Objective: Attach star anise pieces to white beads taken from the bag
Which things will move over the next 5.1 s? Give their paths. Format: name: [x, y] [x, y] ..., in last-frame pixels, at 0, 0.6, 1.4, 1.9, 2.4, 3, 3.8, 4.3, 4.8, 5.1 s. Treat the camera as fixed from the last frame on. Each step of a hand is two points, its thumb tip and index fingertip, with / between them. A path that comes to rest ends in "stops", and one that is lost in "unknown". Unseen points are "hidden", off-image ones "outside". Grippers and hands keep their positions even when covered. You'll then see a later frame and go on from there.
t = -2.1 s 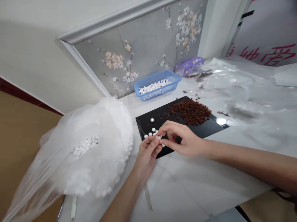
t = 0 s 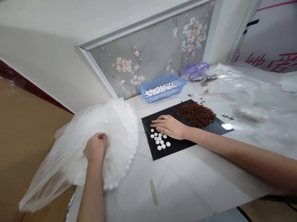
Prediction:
white bead: hidden hidden [164, 135] [161, 134] [159, 133] [158, 133] [159, 133] [161, 123] [169, 124] [169, 124]
brown star anise piece: hidden hidden [161, 121] [160, 129] [158, 131] [158, 130] hidden hidden hidden hidden
left hand: [105, 137]/[104, 136] [107, 137]/[109, 132] [165, 137]/[165, 135] [160, 135]/[160, 134] [159, 134]/[158, 134] [157, 134]/[157, 133] [158, 134]/[157, 133] [151, 129]/[149, 125] [101, 124]/[99, 121] [107, 136]/[107, 135]
right hand: [158, 128]/[151, 127] [164, 122]/[159, 123] [166, 123]/[163, 124] [163, 129]/[162, 132] [161, 136]/[159, 131] [160, 135]/[159, 132] [162, 137]/[160, 136] [163, 126]/[164, 124] [173, 113]/[172, 113] [179, 114]/[178, 113]

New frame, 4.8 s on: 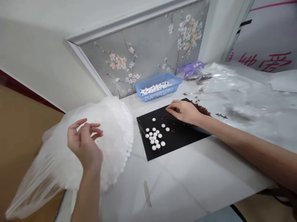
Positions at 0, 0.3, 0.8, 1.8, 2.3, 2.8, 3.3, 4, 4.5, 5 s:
white bead: hidden hidden hidden [159, 141] [154, 138] [151, 136] [149, 135] [149, 136] [150, 136] [156, 139]
brown star anise piece: hidden hidden hidden [157, 122] [156, 123] [157, 126] [159, 138] [156, 135] [155, 129] [156, 135]
left hand: [92, 126]/[90, 121] [100, 137]/[101, 136] [102, 139]/[100, 145] [161, 142]/[159, 141] [155, 138]/[155, 137] [151, 136]/[150, 135] [148, 135]/[148, 134] [149, 136]/[149, 134] [150, 135]/[151, 136] [153, 136]/[157, 140]
right hand: [169, 112]/[168, 113] [174, 113]/[173, 113] [175, 112]/[174, 113] [159, 120]/[160, 120] [158, 124]/[160, 123] [158, 129]/[159, 127] [163, 138]/[160, 141] [156, 133]/[160, 133] [161, 129]/[157, 131] [161, 136]/[157, 134]

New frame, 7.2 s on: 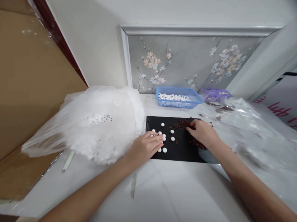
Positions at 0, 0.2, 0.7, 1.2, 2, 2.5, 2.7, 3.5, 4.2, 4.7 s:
white bead: hidden hidden hidden hidden [166, 141] [163, 141] [163, 141] [161, 140] [161, 139] [170, 132]
brown star anise piece: hidden hidden hidden [186, 121] [168, 129] [163, 136] [163, 137] [161, 137] hidden hidden
left hand: [161, 145]/[168, 142] [161, 144]/[168, 138] [109, 118]/[108, 121] [109, 114]/[110, 113] [166, 142]/[166, 139] [162, 140]/[165, 141] [162, 140]/[164, 142] [159, 139]/[160, 140] [159, 138]/[161, 139] [156, 134]/[157, 129]
right hand: [189, 127]/[191, 126] [191, 127]/[189, 128] [188, 125]/[190, 126] [186, 124]/[185, 122] [171, 131]/[171, 132] [167, 137]/[166, 139] [166, 137]/[166, 139] [162, 142]/[161, 138] [163, 142]/[160, 139] [170, 132]/[169, 131]

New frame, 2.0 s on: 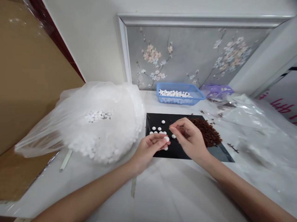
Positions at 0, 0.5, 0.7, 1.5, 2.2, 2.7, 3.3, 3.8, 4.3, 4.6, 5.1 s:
white bead: [167, 139] [164, 138] [164, 139] [162, 137] [162, 136] [171, 129] [168, 131] stops
brown star anise piece: [170, 127] [165, 134] [164, 135] [162, 135] hidden hidden hidden hidden hidden hidden hidden
left hand: [167, 140]/[168, 137] [163, 138]/[167, 139] [163, 138]/[166, 140] [160, 137]/[161, 138] [160, 136]/[162, 137] [157, 132]/[158, 127] [103, 110]/[103, 107] [109, 115]/[111, 114] [105, 117]/[101, 119] [105, 116]/[99, 116] [105, 120]/[104, 119]
right hand: [172, 128]/[172, 130] [168, 134]/[167, 137] [168, 135]/[167, 137] [163, 140]/[162, 136] [164, 140]/[161, 137] [171, 129]/[170, 128] [192, 125]/[191, 123] [193, 122]/[190, 123] [191, 119]/[188, 119] stops

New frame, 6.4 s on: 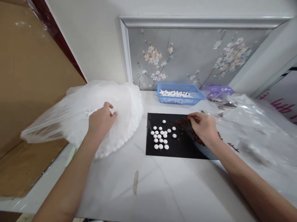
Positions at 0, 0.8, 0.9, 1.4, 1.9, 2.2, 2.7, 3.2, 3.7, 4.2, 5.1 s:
white bead: hidden [167, 140] [165, 138] [164, 136] [164, 136] [164, 136] [163, 136] [163, 136] [154, 126] [150, 130] [151, 130]
brown star anise piece: [188, 117] [168, 130] [167, 131] [166, 133] [165, 133] [165, 134] hidden hidden hidden hidden hidden
left hand: [114, 113]/[113, 109] [168, 140]/[167, 138] [166, 139]/[166, 137] [162, 134]/[165, 136] [162, 134]/[165, 138] [162, 135]/[165, 137] [162, 135]/[164, 138] [161, 135]/[163, 137] [154, 127]/[154, 128] [151, 132]/[153, 129] [104, 117]/[105, 115]
right hand: [191, 118]/[187, 117] [172, 133]/[173, 130] [172, 134]/[175, 132] [171, 137]/[178, 139] [167, 140]/[178, 142] [167, 140]/[177, 144] [166, 140]/[176, 144] [166, 139]/[177, 143] [177, 125]/[182, 126] [189, 123]/[187, 124] [187, 122]/[186, 121]

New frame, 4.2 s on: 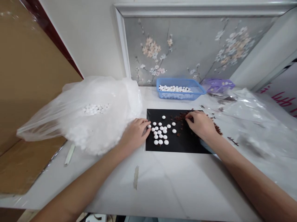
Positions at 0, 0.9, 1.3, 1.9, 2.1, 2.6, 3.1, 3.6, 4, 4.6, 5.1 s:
white bead: hidden hidden [100, 99] [100, 97] [118, 99] [165, 137] [164, 134] [164, 134] [164, 135] [161, 133] [161, 132]
brown star anise piece: hidden hidden [184, 115] [181, 115] [180, 115] [168, 124] [165, 130] [164, 130] [164, 131] [162, 130] hidden
left hand: [150, 128]/[152, 125] [102, 114]/[102, 112] [101, 103]/[101, 99] [102, 100]/[103, 96] [120, 105]/[120, 99] [166, 137]/[165, 137] [163, 135]/[163, 134] [162, 134]/[163, 134] [163, 133]/[164, 135] [161, 132]/[162, 133] [160, 131]/[161, 132]
right hand: [188, 119]/[186, 119] [187, 117]/[185, 117] [186, 118]/[184, 118] [183, 117]/[182, 117] [182, 116]/[181, 116] [171, 125]/[170, 126] [168, 131]/[166, 132] [168, 132]/[166, 133] [167, 133]/[165, 133] [163, 136]/[163, 132] [162, 135]/[162, 131]

